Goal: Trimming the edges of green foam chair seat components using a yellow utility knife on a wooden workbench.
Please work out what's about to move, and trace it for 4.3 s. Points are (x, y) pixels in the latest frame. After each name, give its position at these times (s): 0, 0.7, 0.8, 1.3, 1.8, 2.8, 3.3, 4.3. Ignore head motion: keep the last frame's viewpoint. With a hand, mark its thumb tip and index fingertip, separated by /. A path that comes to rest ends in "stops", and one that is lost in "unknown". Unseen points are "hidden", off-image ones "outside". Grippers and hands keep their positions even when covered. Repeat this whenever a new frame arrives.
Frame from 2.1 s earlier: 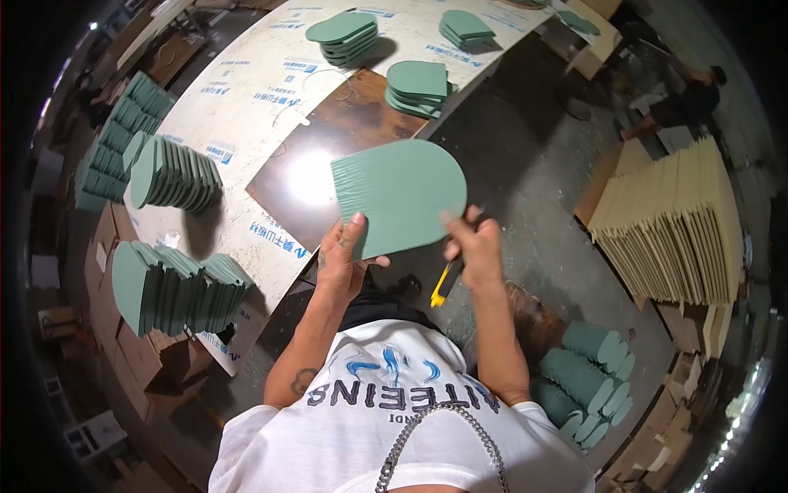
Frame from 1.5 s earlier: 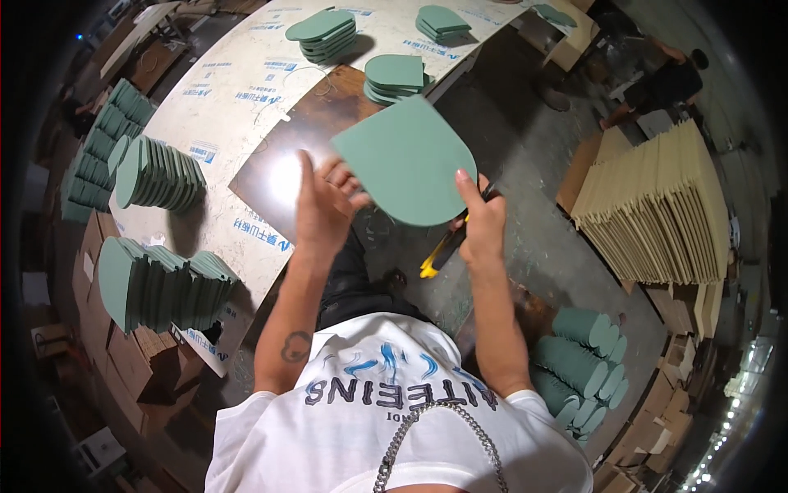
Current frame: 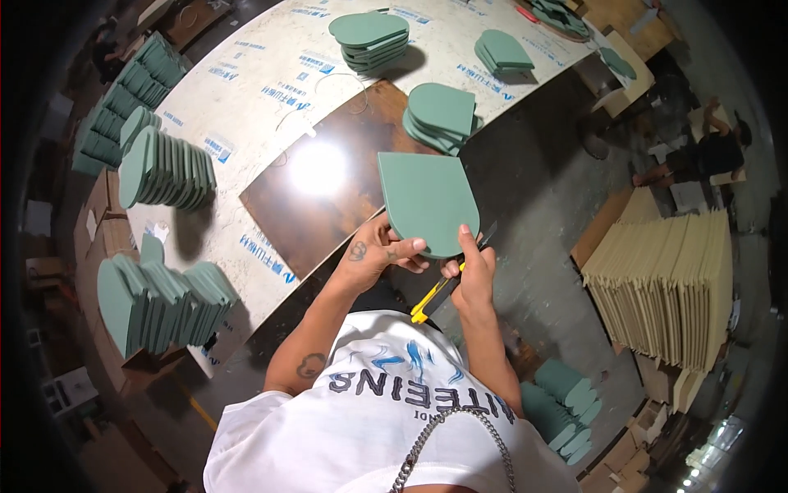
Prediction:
yellow and black utility knife: (442, 288) (511, 185) (512, 178) (461, 102) (370, 106) (225, 216) (423, 273) (481, 299)
green arch-shaped seat panel: (427, 203) (463, 154) (463, 159) (410, 117) (299, 132) (109, 296) stops
green arch-shaped seat panel: (442, 107) (442, 107) (442, 107) (442, 107) (442, 107) (442, 107) (442, 107) (364, 191)
left hand: (422, 242)/(421, 219) (398, 111)/(406, 124) (384, 114)/(391, 132) (387, 139)/(383, 144) (296, 239)/(321, 254) (159, 411)/(160, 386) (365, 159)/(360, 160) (347, 155)/(351, 159)
right hand: (464, 224)/(458, 234) (504, 153)/(493, 155) (502, 148)/(492, 152) (435, 86)/(428, 99) (331, 80)/(323, 90) (175, 211)/(184, 209) (417, 232)/(403, 237) (489, 274)/(478, 278)

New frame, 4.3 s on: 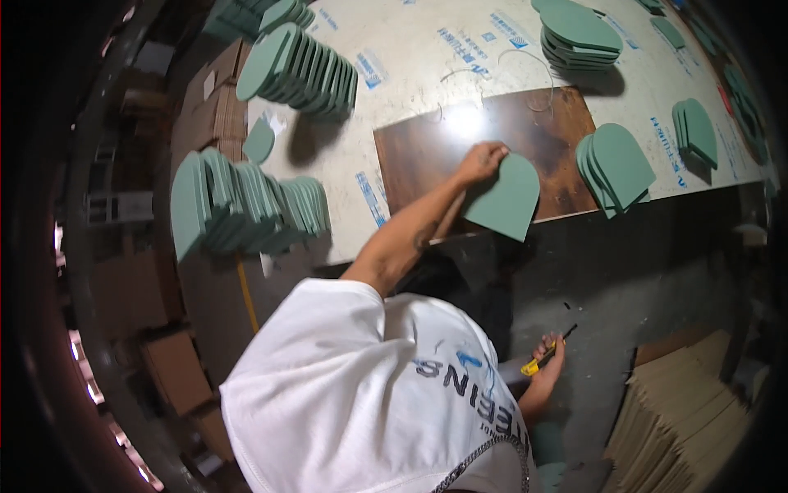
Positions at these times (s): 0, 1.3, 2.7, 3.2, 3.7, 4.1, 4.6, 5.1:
yellow and black utility knife: (545, 355) (494, 288) (486, 267) (490, 279) (497, 287) (500, 287) stops
green arch-shaped seat panel: (505, 196) (506, 207) (507, 217) (505, 216) (504, 217) (503, 219) stops
left hand: (505, 152)/(507, 156) (516, 190)/(526, 168) stops
right hand: (566, 339)/(556, 334) (495, 286)/(503, 276) (482, 257)/(506, 255) (475, 287)/(496, 283) (485, 298)/(505, 287) (489, 299)/(508, 286) stops

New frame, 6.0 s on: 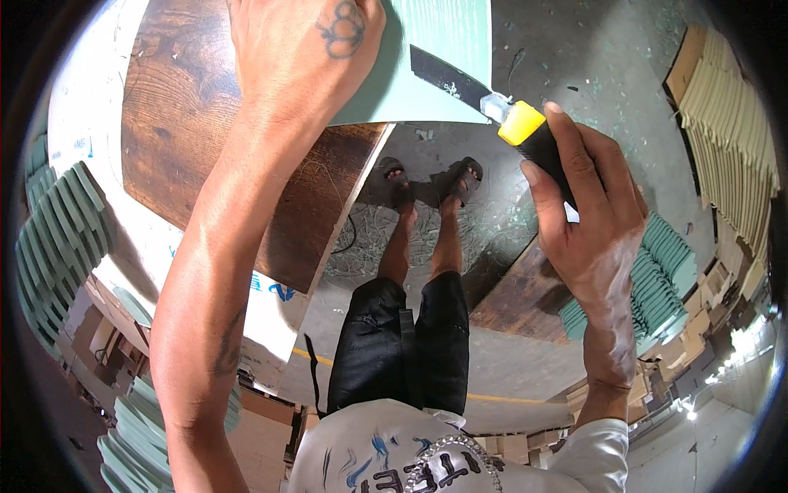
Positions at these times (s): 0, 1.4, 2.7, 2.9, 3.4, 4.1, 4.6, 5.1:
yellow and black utility knife: (526, 127) (527, 108) (538, 26) outside outside outside outside outside
green arch-shaped seat panel: (419, 52) (412, 38) (366, 6) (369, 5) outside (363, 22) outside outside
left hand: outside outside outside outside (424, 28)/outside (317, 59)/(246, 38) (309, 34)/(246, 7) (309, 29)/(247, 6)
right hand: (526, 169)/(546, 110) (528, 152)/(550, 95) (539, 66)/(562, 24) (536, 25)/outside outside (538, 12)/outside outside outside

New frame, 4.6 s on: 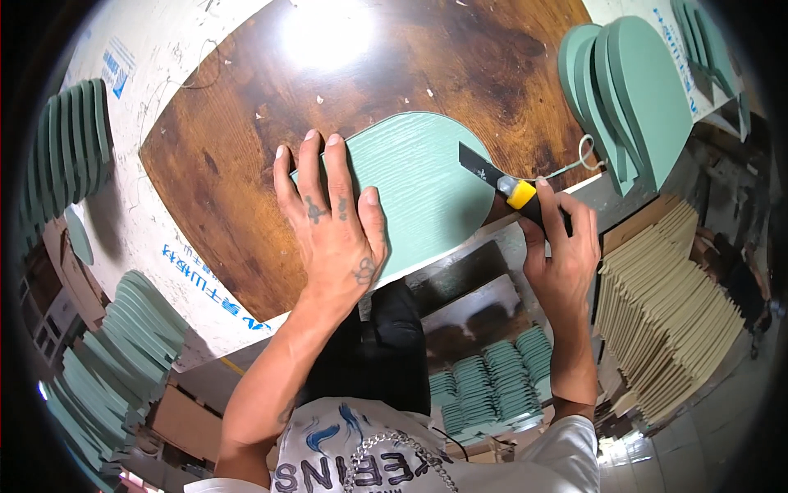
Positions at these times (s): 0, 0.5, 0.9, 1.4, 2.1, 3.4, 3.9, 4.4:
yellow and black utility knife: (523, 196) (503, 144) (534, 219) (505, 235) (522, 217) (474, 241) (482, 216) (478, 168)
green arch-shaped seat panel: (400, 191) (400, 198) (393, 199) (393, 187) (365, 116) (373, 178) stops
left hand: (362, 191)/(337, 141) (364, 190)/(338, 139) (359, 237)/(289, 201) (309, 244)/(271, 198) (262, 47)/(226, 19) (356, 99)/(326, 69) (354, 106)/(334, 75) (355, 109)/(336, 74)
right hand: (526, 218)/(538, 181) (514, 167)/(515, 122) (508, 233)/(528, 203) (479, 257)/(481, 226) (484, 229)/(503, 186) (463, 272)/(492, 244) (480, 247)/(500, 209) (488, 203)/(493, 156)

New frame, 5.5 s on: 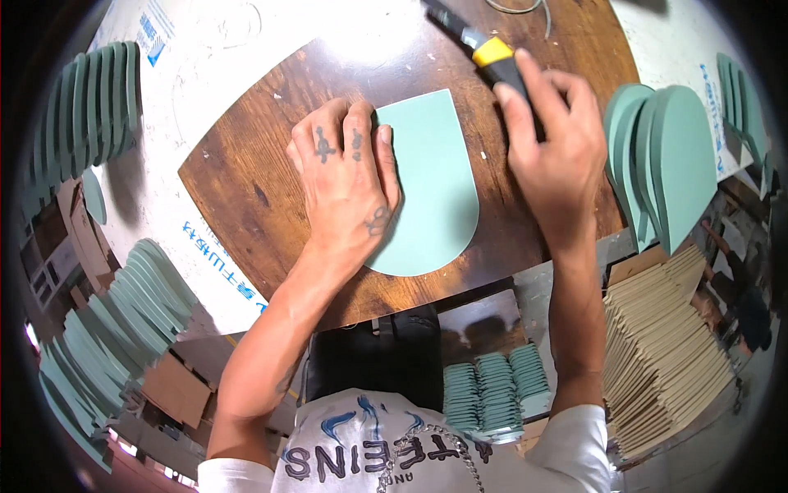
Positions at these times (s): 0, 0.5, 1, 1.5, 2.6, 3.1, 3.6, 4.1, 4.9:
yellow and black utility knife: (495, 57) (481, 315) (487, 316) (540, 270) hidden hidden hidden hidden (468, 338)
green arch-shaped seat panel: (408, 182) (424, 215) (460, 237) (461, 242) (472, 238) (473, 233) (488, 252) (464, 249) (451, 249)
left hand: (380, 134)/(372, 108) (429, 192)/(397, 139) (475, 233)/(511, 196) (481, 232)/(512, 198) (465, 216)/(506, 191) (485, 224)/(513, 186) (487, 240)/(522, 209) (454, 230)/(479, 187) (446, 228)/(424, 171)
right hand: (503, 94)/(518, 59) (448, 307)/(454, 301) (486, 315)/(497, 294) (539, 267)/(553, 248) (512, 298)/(530, 272) (495, 309)/(511, 285) (497, 320)/(508, 293) (410, 327)/(419, 320) (494, 321)/(507, 295)

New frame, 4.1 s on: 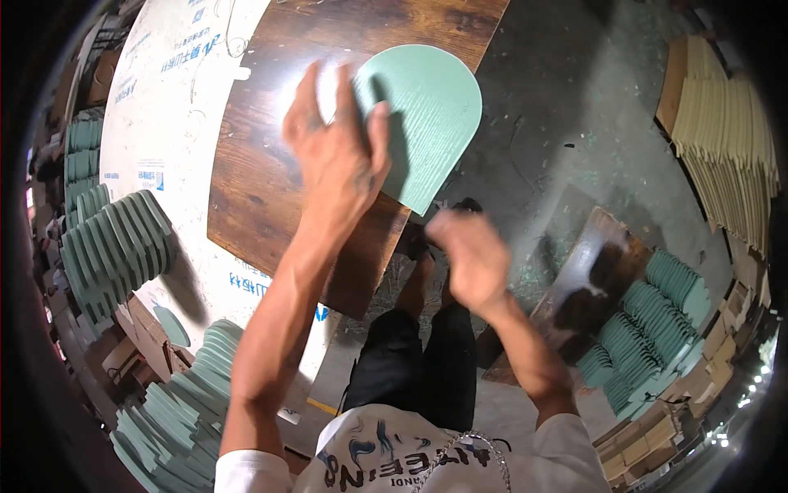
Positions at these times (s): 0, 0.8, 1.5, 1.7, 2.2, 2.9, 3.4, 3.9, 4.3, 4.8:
yellow and black utility knife: hidden (501, 196) (446, 236) (496, 211) (517, 127) (480, 242) (490, 245) (485, 248) (478, 253) (471, 253)
green arch-shaped seat panel: (416, 123) (420, 140) (375, 141) (389, 142) (405, 146) (400, 153) (398, 168) stops
left hand: (383, 111)/(351, 66) (373, 114)/(337, 103) (266, 82)/(233, 90) (396, 109)/(343, 71) (409, 103)/(406, 66) (402, 103)/(389, 67) (388, 111)/(357, 97) (387, 108)/(358, 93) (388, 107)/(356, 93) (384, 106)/(348, 91)
right hand: (443, 236)/(435, 214) (498, 150)/(493, 125) (443, 209)/(439, 189) (503, 188)/(506, 163) (489, 131)/(452, 113) (462, 236)/(440, 217) (457, 244)/(431, 233) (442, 240)/(430, 220) (439, 243)/(433, 217) (432, 243)/(425, 220)

